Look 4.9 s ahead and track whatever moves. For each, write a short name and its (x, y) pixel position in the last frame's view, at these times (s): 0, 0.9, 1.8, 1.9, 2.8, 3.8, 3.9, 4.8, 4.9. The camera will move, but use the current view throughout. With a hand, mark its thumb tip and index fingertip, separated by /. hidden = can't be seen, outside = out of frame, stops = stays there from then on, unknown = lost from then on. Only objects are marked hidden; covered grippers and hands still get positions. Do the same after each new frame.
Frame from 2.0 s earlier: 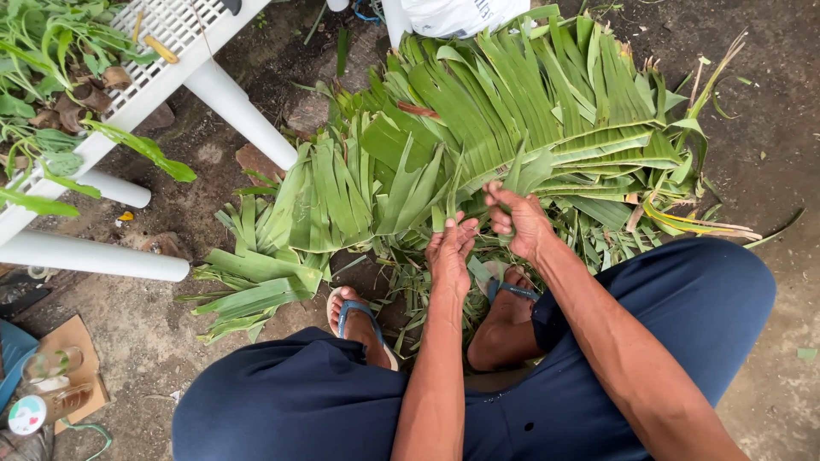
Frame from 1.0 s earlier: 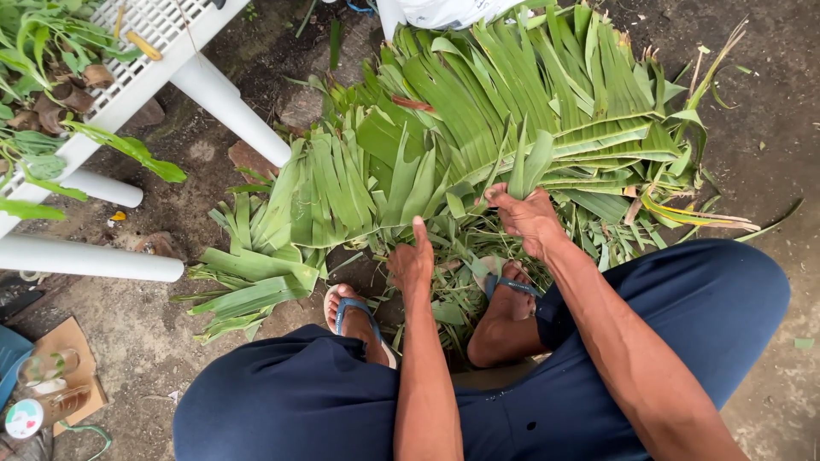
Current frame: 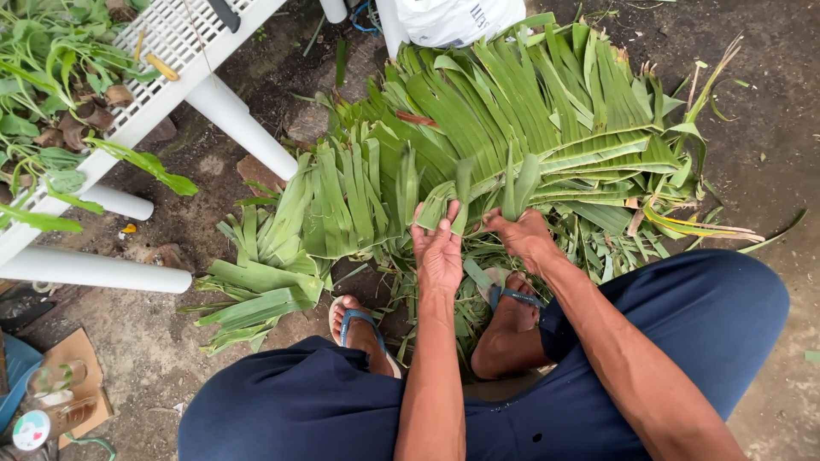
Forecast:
bunch of banana leaf strips: (518, 192) (516, 192) (517, 180) (516, 181) (516, 179) (526, 177) (526, 184) (518, 181) (519, 179)
left hand: (446, 225)/(424, 206) (465, 234)/(435, 207) (470, 229)/(443, 208) (465, 228)/(441, 211) (435, 234)/(431, 223) (481, 223)/(468, 219) (481, 223)/(468, 218) (492, 224)/(477, 225) (491, 224)/(478, 229)
right hand: (490, 225)/(491, 227) (477, 203)/(478, 215) (469, 205)/(478, 200) (472, 206)/(480, 202) (464, 201)/(475, 201) (493, 193)/(484, 200) (514, 179)/(483, 196) (479, 189)/(474, 200) (482, 187)/(472, 192)

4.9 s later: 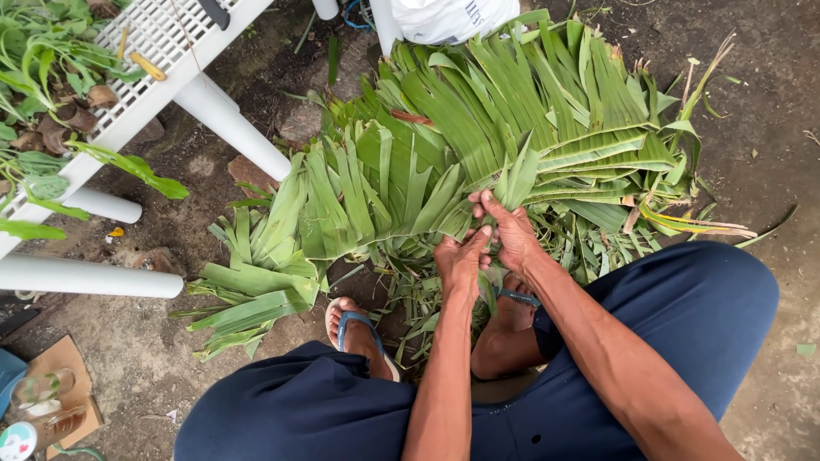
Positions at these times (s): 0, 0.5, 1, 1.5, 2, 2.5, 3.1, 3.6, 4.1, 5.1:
bunch of banana leaf strips: (516, 183) (550, 177) (524, 186) (555, 153) (576, 127) (577, 120) (536, 141) (531, 150) stops
long creased banana leaf piece: hidden hidden (479, 203) (491, 178) (507, 160) (505, 151) (484, 150) (478, 177) (484, 169) (489, 163)
narrow banana leaf strip: hidden hidden hidden (432, 203) (451, 195) (439, 196) (434, 191) (438, 189) (444, 192) (443, 196)
left hand: (489, 227)/(475, 232) (454, 226)/(472, 228) (457, 220)/(470, 213) (438, 233)/(438, 221) (457, 225)/(454, 210) (452, 225)/(448, 211) (446, 221)/(441, 206) (453, 221)/(447, 207) (455, 226)/(453, 216) (457, 226)/(455, 219)
right hand: (480, 191)/(469, 196) (521, 187)/(505, 200) (479, 209)/(494, 212) (503, 167)/(512, 170) (516, 149)/(526, 150) (526, 134)/(533, 133) (493, 169)/(498, 168) (488, 187)/(494, 179) (489, 189)/(493, 179) (492, 194)/(495, 180)

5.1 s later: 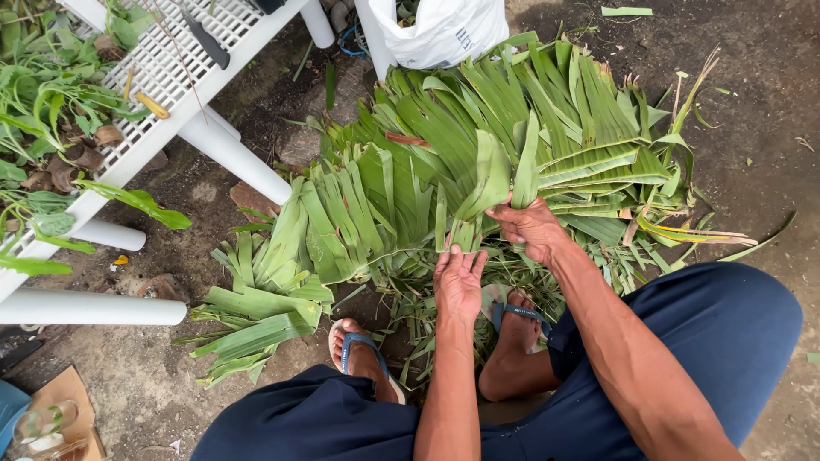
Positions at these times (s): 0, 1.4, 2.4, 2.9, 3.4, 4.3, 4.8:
bunch of banana leaf strips: (525, 173) (549, 194) (537, 201) (553, 184) (528, 178) (495, 195) (508, 195)
long creased banana leaf piece: (483, 190) (509, 225) (504, 226) (502, 263) (502, 263) hidden hidden
wide tapered banana leaf piece: hidden hidden (413, 204) (410, 209) (446, 221) (445, 217) (432, 212)
narrow banana leaf strip: (441, 218) hidden (465, 208) (462, 217) (481, 210) (462, 231) (466, 227)
left hand: (456, 248)/(454, 240) (461, 235)/(466, 243) (421, 238)/(425, 219) (419, 243)/(424, 227) (434, 251)/(434, 247) (431, 241)/(447, 244) (418, 250)/(432, 238)
right hand: (489, 216)/(491, 201) (519, 240)/(524, 232) (511, 243)/(513, 237) (512, 221)/(515, 225) (475, 212)/(485, 203) (458, 236)/(464, 228) (468, 228)/(476, 228)

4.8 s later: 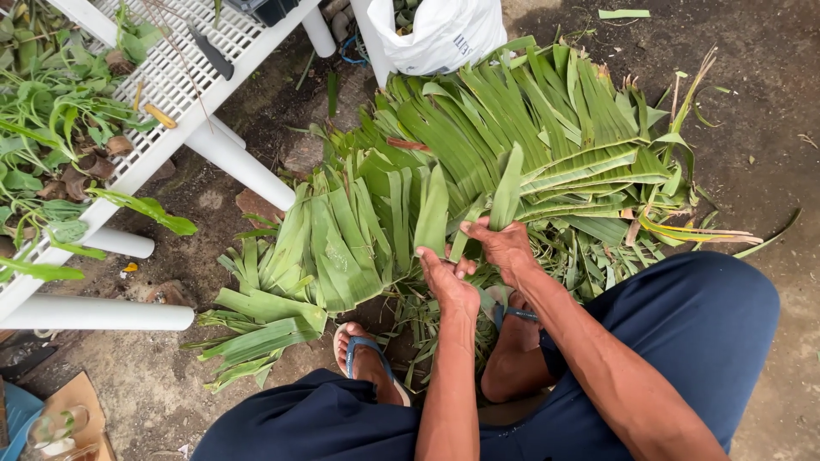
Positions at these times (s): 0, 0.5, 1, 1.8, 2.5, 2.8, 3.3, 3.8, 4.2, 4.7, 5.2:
bunch of banana leaf strips: (506, 196) (519, 200) (515, 193) (489, 221) (517, 200) (498, 189) (504, 193) (502, 194) (505, 195) (508, 192) (531, 180)
wide tapered banana leaf piece: (432, 214) (442, 210) (442, 214) (404, 225) (426, 200) (451, 204) (461, 199) (456, 198) (459, 196) (463, 194) (471, 187)
narrow banana leaf strip: (465, 228) (488, 225) (492, 240) hidden hidden hidden hidden hidden hidden hidden hidden
left hand: (419, 251)/(432, 239) (421, 248)/(445, 245) (422, 251)/(444, 249) (403, 259)/(423, 254) (411, 247)/(435, 232) (424, 240)/(453, 231) (433, 234)/(442, 224) (436, 238)/(443, 229) (446, 234)/(451, 227) (447, 237)/(452, 231) (450, 234)/(457, 231)
right hand: (467, 228)/(475, 229) (482, 210)/(487, 213) (480, 211)/(473, 208) (465, 230)/(461, 242) (482, 202)/(481, 223) (459, 227)/(465, 226) (465, 227)/(472, 227) (469, 229)/(472, 229) (469, 231)/(474, 226) (469, 225)/(475, 220) (484, 204)/(488, 194)

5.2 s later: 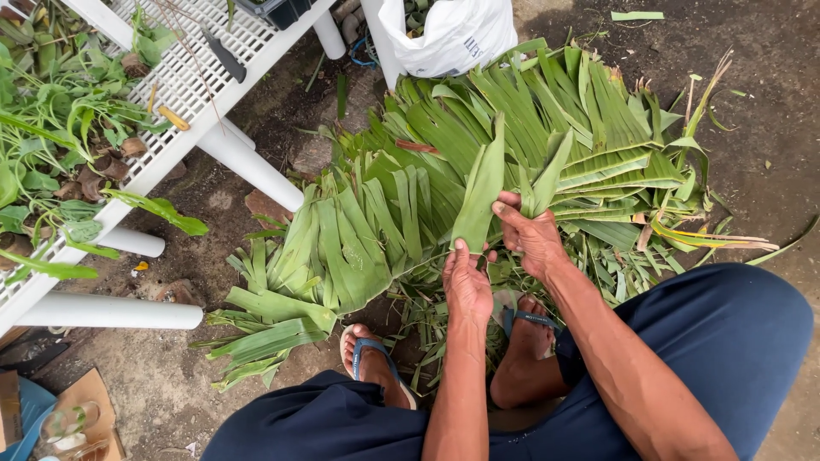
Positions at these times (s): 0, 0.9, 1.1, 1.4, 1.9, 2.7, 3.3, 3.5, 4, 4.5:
bunch of banana leaf strips: (541, 186) (549, 138) (814, 53) (699, 155) (521, 203) (523, 199) (524, 198) (525, 197) (529, 196) (587, 142)
wide tapered banana leaf piece: (480, 192) (475, 207) (470, 195) (463, 198) (472, 203) (482, 202) (484, 201) (483, 201) (489, 205) (492, 201)
left hand: (459, 239)/(466, 235) (454, 245)/(462, 238) (449, 244)/(451, 242) (451, 238)/(454, 234) (456, 238)/(462, 237) (469, 237)/(471, 237) (469, 238)/(470, 238) (470, 237)/(471, 239) (470, 238)/(471, 240) (461, 245)/(465, 244)
right hand: (494, 209)/(498, 198) (543, 182)/(544, 184) (759, 144)/(776, 144) (643, 156)/(626, 171) (482, 237)/(485, 229) (482, 233)/(488, 231) (480, 233)/(488, 235) (481, 232)/(489, 234) (484, 234)/(489, 234) (530, 156)/(547, 160)

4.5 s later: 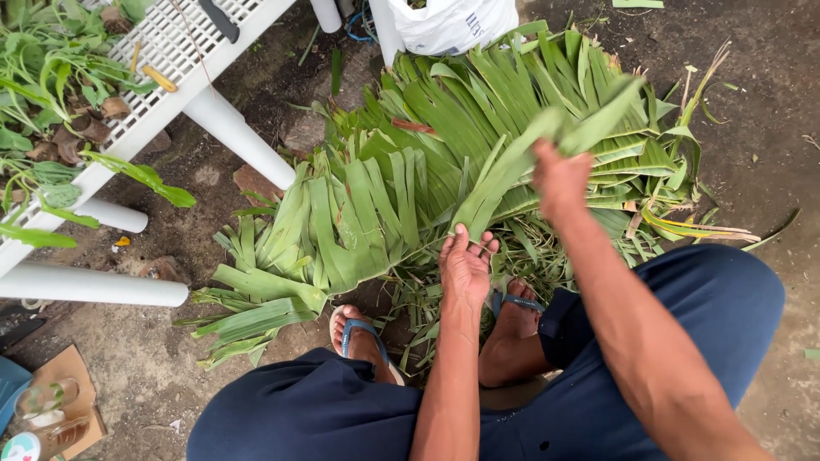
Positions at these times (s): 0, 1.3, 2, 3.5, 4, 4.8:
bunch of banana leaf strips: (592, 125) (556, 185) (523, 192) (508, 189) stops
wide tapered banana leaf piece: (493, 182) (470, 190) (474, 191) hidden hidden hidden
left hand: (461, 225)/(464, 225) (459, 221)/(467, 245) (463, 224)/(468, 242) (473, 219)/(469, 214) (479, 231)/(475, 226) (474, 237)/(476, 234)
right hand: (535, 137)/(550, 142) (518, 191)/(520, 201) (491, 205)/(489, 207) (488, 229)/(493, 224) (487, 225)/(492, 219) (492, 234)/(494, 225)

